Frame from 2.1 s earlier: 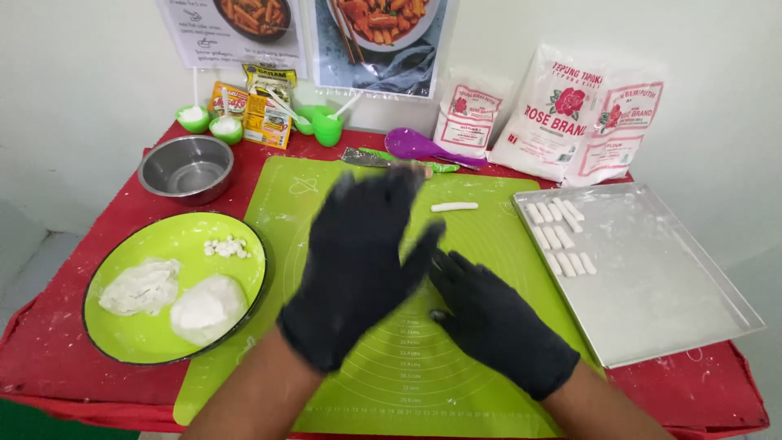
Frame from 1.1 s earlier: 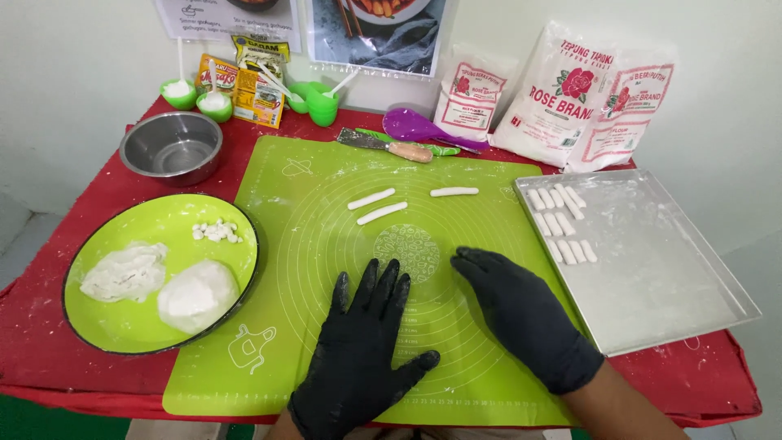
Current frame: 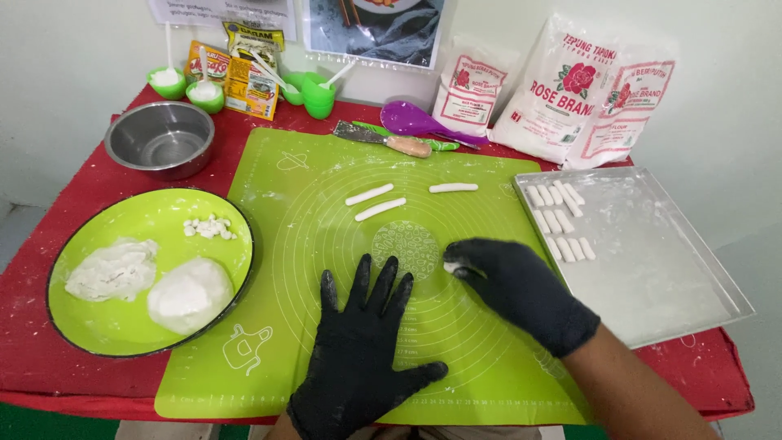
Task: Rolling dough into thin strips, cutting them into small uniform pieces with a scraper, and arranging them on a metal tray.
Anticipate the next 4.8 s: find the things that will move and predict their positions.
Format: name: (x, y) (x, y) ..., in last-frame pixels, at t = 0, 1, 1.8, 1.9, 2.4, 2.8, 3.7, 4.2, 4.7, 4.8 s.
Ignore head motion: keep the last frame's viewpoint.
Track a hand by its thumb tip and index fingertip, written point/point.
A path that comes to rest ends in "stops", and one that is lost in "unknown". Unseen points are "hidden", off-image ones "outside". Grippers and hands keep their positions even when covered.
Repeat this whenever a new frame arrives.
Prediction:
white dough piece (short strip): (453, 266) (456, 285) (463, 285) (461, 280) (451, 258) hidden hidden hidden (472, 289) (470, 289)
right hand: (454, 272)/(445, 257) (459, 291)/(438, 269) (469, 287)/(440, 272) (464, 291)/(443, 274) (467, 262)/(438, 248) (472, 303)/(448, 262) (390, 216)/(397, 158) (417, 280)/(409, 219) (492, 338)/(485, 275) (467, 332)/(458, 257)

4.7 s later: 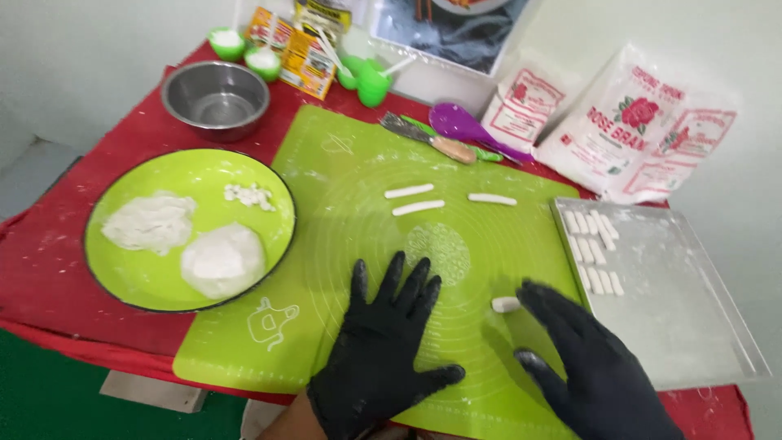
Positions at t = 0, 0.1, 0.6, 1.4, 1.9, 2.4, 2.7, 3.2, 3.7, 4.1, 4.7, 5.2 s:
white dough piece (short strip): (506, 304) (505, 304) (508, 306) (513, 310) (497, 277) (479, 240) hidden hidden hidden hidden (524, 313) (484, 246)
right hand: (519, 358)/(523, 293) (493, 347)/(499, 270) (448, 196)/(449, 144) (513, 374)/(515, 320) (442, 266)/(457, 206) (463, 189)/(481, 118) (472, 327)/(482, 260) (486, 358)/(501, 281) (437, 200)/(452, 145) (462, 273)/(469, 219) (505, 362)/(518, 293) (454, 182)/(474, 129)

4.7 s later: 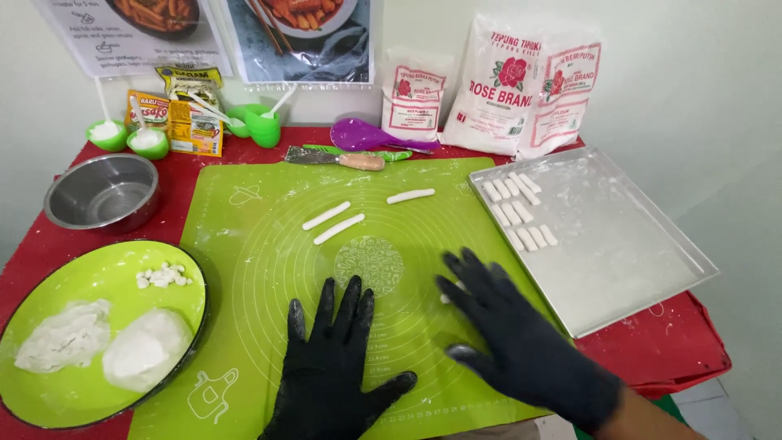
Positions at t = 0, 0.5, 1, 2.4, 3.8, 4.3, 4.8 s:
white dough piece (short strip): (447, 298) (410, 244) (418, 253) hidden (419, 221) (414, 220) (399, 214)
right hand: (445, 351)/(436, 281) (360, 194)/(356, 140) (418, 296)/(407, 240) (379, 226)/(373, 169) (377, 147)/(368, 92) (407, 287)/(408, 223) (385, 247)/(389, 197)

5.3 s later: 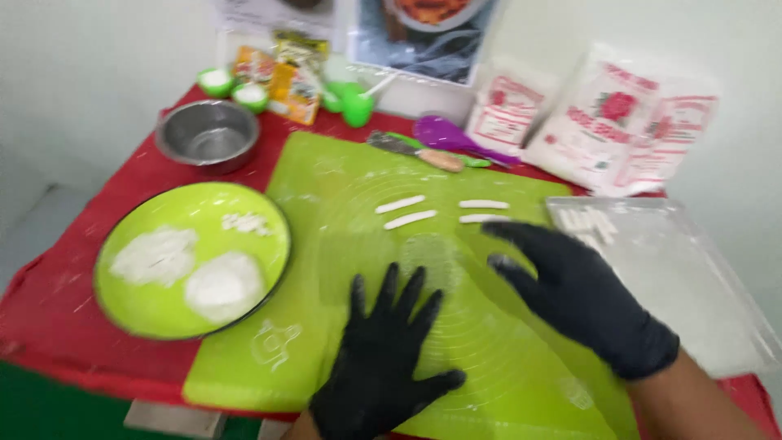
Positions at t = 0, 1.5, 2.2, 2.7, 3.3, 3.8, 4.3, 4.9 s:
left hand: (463, 378)/(442, 293) (99, 226)/(121, 225) (101, 236)/(128, 228) (95, 231)/(127, 225) (97, 235)/(125, 225) stops
right hand: (495, 265)/(485, 227) (200, 264)/(185, 233) (185, 249)/(186, 240) (181, 250)/(185, 236) (178, 242)/(168, 234) (190, 234)/(190, 224) (180, 239)/(185, 235) (207, 247)/(193, 233)

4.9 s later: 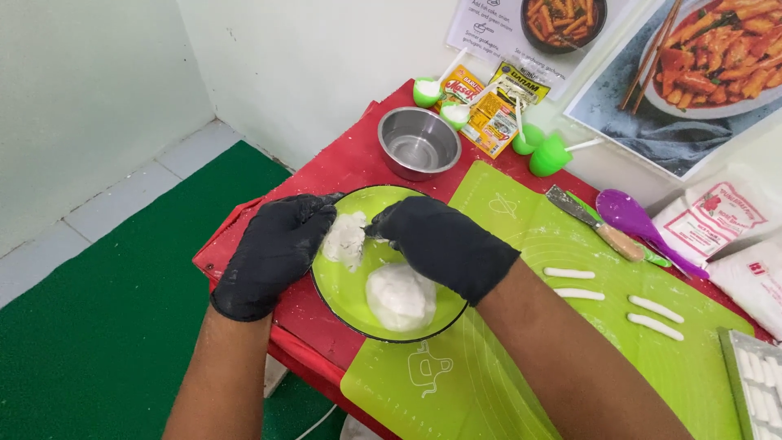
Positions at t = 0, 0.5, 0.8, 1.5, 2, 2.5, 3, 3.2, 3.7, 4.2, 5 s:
small white dough lump: hidden hidden hidden (386, 227) (378, 225) (387, 234) (396, 244) (389, 218) (384, 230) (382, 240) (442, 216)
right hand: (381, 243)/(373, 225) (369, 250)/(378, 231) (371, 223)/(371, 205) (379, 232)/(372, 209) (381, 243)/(368, 213) (377, 239)/(370, 218) (384, 252)/(385, 244) (387, 222)/(384, 207) (386, 239)/(379, 217) (381, 245)/(374, 227) (438, 225)/(430, 205)

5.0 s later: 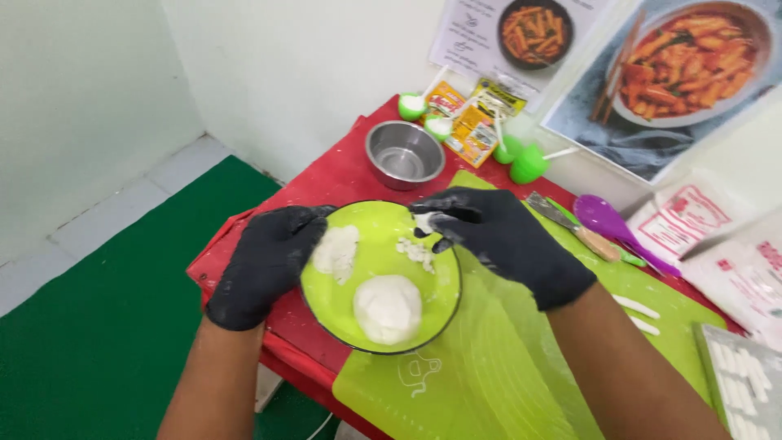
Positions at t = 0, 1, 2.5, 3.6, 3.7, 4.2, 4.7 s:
small white dough lump: (426, 221) (715, 349) (718, 350) (611, 401) (611, 404) (606, 402) (653, 338)
left hand: (333, 221)/(338, 216) outside (655, 342)/(682, 323) (601, 412)/(618, 381) (606, 413)/(625, 380) (603, 413)/(612, 384) (658, 334)/(664, 315)
right hand: (423, 229)/(415, 211) (728, 343)/(694, 318) (697, 347)/(725, 316) (658, 401)/(633, 362) (653, 393)/(625, 353) (661, 404)/(629, 358) (635, 370)/(667, 322)

